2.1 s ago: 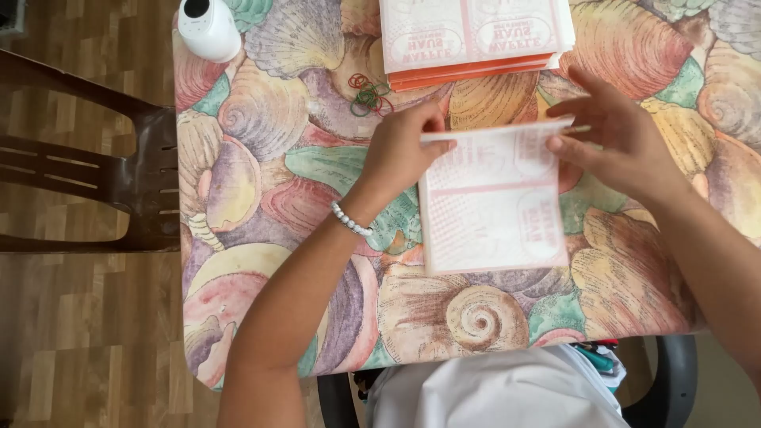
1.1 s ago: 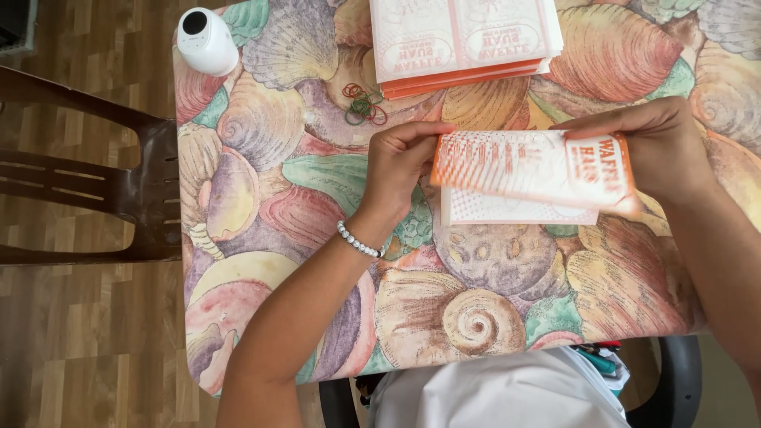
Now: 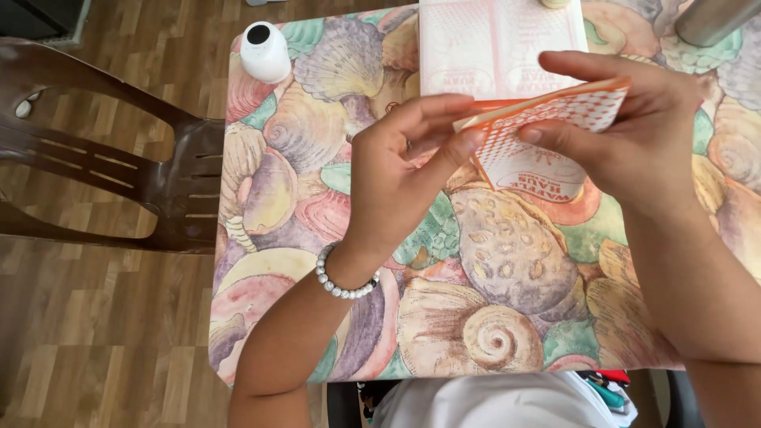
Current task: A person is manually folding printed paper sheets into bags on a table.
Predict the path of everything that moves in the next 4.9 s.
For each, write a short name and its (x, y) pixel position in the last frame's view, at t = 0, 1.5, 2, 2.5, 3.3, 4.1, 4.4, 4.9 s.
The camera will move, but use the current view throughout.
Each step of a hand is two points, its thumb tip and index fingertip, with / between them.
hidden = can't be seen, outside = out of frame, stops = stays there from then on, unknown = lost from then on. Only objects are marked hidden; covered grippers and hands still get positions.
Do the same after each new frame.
folded orange-and-white Waffle Haus paper: (537, 137) (487, 140) (469, 162) (490, 155) (499, 156) (506, 189) (517, 169) (525, 180)
left hand: (479, 135)/(472, 107) (451, 123)/(457, 116) (433, 117)/(438, 119) (445, 123)/(446, 119) (445, 123)/(452, 117) (458, 156)/(461, 157) (447, 158)/(444, 146) (472, 213)/(480, 185)
right hand: (522, 132)/(551, 59) (516, 146)/(551, 131) (521, 202)/(518, 143) (534, 136)/(549, 98) (557, 121)/(572, 102) (464, 175)/(484, 148) (471, 181)/(478, 186) (504, 226)/(492, 225)

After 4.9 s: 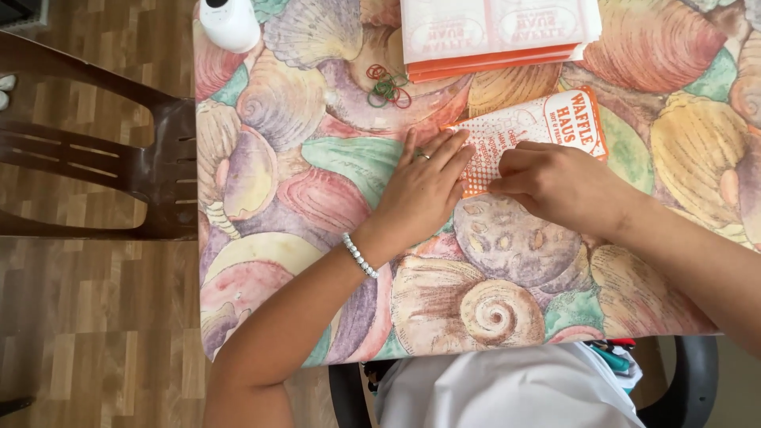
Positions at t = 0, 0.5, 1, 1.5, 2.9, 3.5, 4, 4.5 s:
folded orange-and-white Waffle Haus paper: (523, 140) (525, 138) (526, 142) (526, 140) (528, 142) (526, 146) (577, 147) hidden
left hand: (466, 181)/(473, 149) (471, 190)/(473, 148) (469, 192)/(473, 137) (468, 191)/(471, 133) (476, 194)/(470, 130) (461, 137)/(459, 123) (518, 101)/(510, 96) (459, 69)/(456, 28)
right hand: (501, 193)/(488, 193) (538, 186)/(525, 177) (557, 182)/(557, 176) (572, 175)/(573, 167) (559, 178)/(571, 185) (568, 112)/(551, 98) (587, 108)/(590, 110) unknown

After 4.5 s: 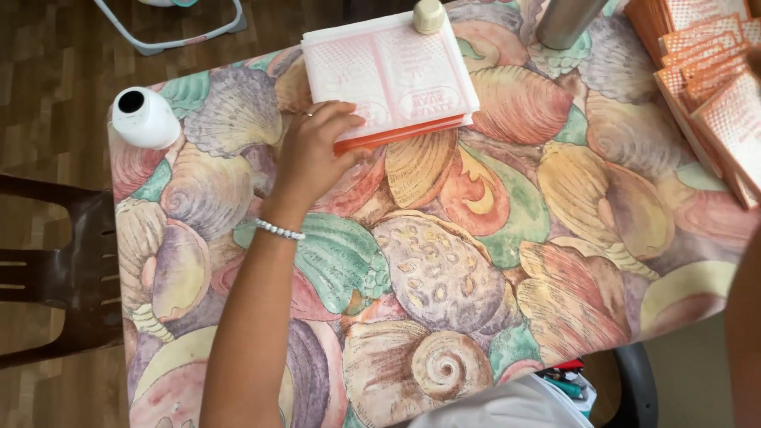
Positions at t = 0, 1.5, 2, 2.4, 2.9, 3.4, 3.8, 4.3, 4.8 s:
bunch of unfolded Waffle Haus printed sheets: (388, 75) (382, 76) (379, 79) (380, 79) (379, 81) (370, 84) (354, 98) (344, 85) (407, 180)
small cream-colored bottle: (428, 15) (428, 15) (428, 15) (428, 15) (428, 15) (428, 15) (416, 35) (430, 12) (425, 29)
left hand: (372, 151)/(364, 118) (353, 124)/(339, 102) (354, 124)/(346, 115) (355, 125)/(349, 115) (341, 111)/(310, 89) (349, 123)/(343, 108) (255, 81)/(301, 98) (294, 98)/(296, 97) (342, 187)/(342, 165)

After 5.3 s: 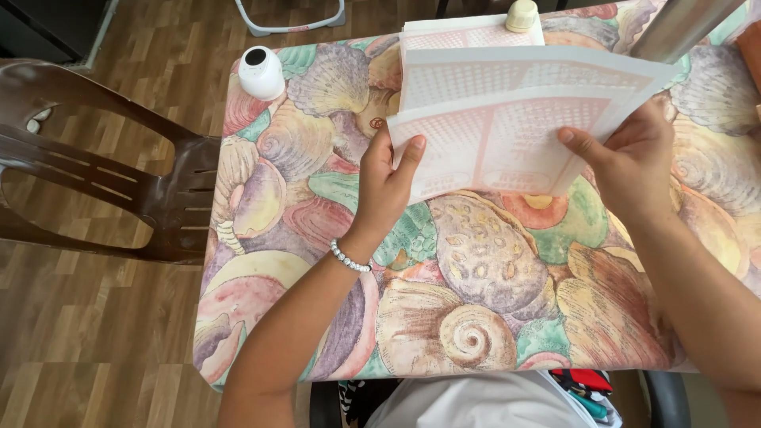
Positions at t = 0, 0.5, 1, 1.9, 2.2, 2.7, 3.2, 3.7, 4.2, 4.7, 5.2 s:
bunch of unfolded Waffle Haus printed sheets: (499, 131) (495, 136) (491, 138) (489, 138) (487, 137) (489, 137) (490, 136) (491, 136) (487, 140) (501, 163) (501, 236)
left hand: (421, 139)/(418, 124) (413, 137)/(419, 132) (415, 141)/(421, 142) (407, 145)/(416, 146) (408, 146)/(414, 159) (409, 150)/(414, 143) (411, 153)/(414, 140) (411, 153)/(414, 141) (411, 154)/(416, 150) (422, 188)/(422, 203) (420, 181)/(423, 171)
right hand: (561, 136)/(591, 95) (555, 140)/(585, 89) (549, 140)/(568, 107) (545, 143)/(558, 120) (547, 143)/(557, 130) (548, 143)/(557, 134) (543, 146)/(542, 149) (539, 148)/(541, 147) (536, 128)/(589, 59) (492, 114)/(511, 124) (477, 178)/(480, 182)

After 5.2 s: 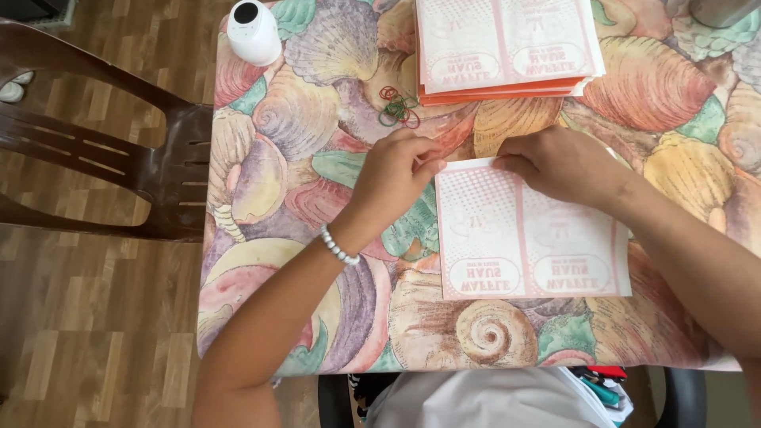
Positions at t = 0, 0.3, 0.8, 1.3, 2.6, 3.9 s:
bunch of unfolded Waffle Haus printed sheets: (528, 226) (525, 226) (525, 227) (525, 226) (526, 230) (527, 131)
left hand: (437, 163)/(441, 150) (443, 165)/(448, 155) (442, 163)/(448, 161) (443, 168)/(447, 162) (447, 168)/(453, 166) (445, 137)/(449, 118)
right hand: (502, 159)/(504, 162) (498, 159)/(501, 163) (491, 164)/(490, 152) (494, 164)/(489, 158) (567, 153)/(560, 157) unknown

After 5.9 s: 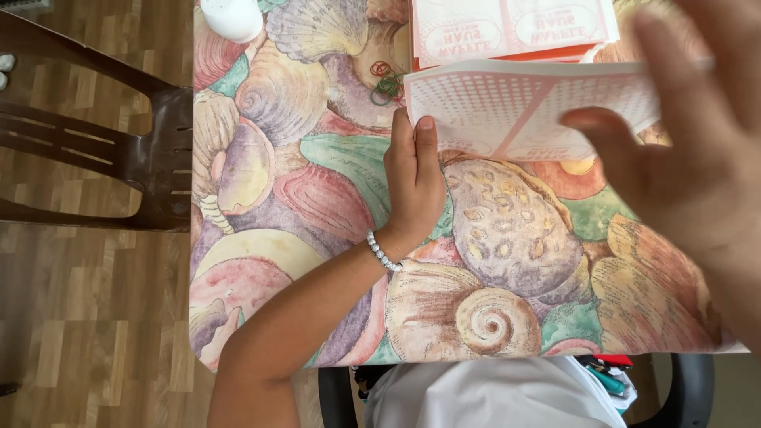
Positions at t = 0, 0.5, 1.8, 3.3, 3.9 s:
bunch of unfolded Waffle Haus printed sheets: (529, 115) (537, 138) (526, 217) (527, 224) (530, 226)
left hand: (425, 123)/(427, 143) (432, 142)/(429, 168) (438, 158)/(438, 163) (435, 160)/(431, 180) (461, 185)/(471, 165)
right hand: (574, 121)/(648, 17) (532, 54)/(534, 65) (503, 153)/(491, 150) (507, 166)/(472, 160) (505, 166)/(506, 171)

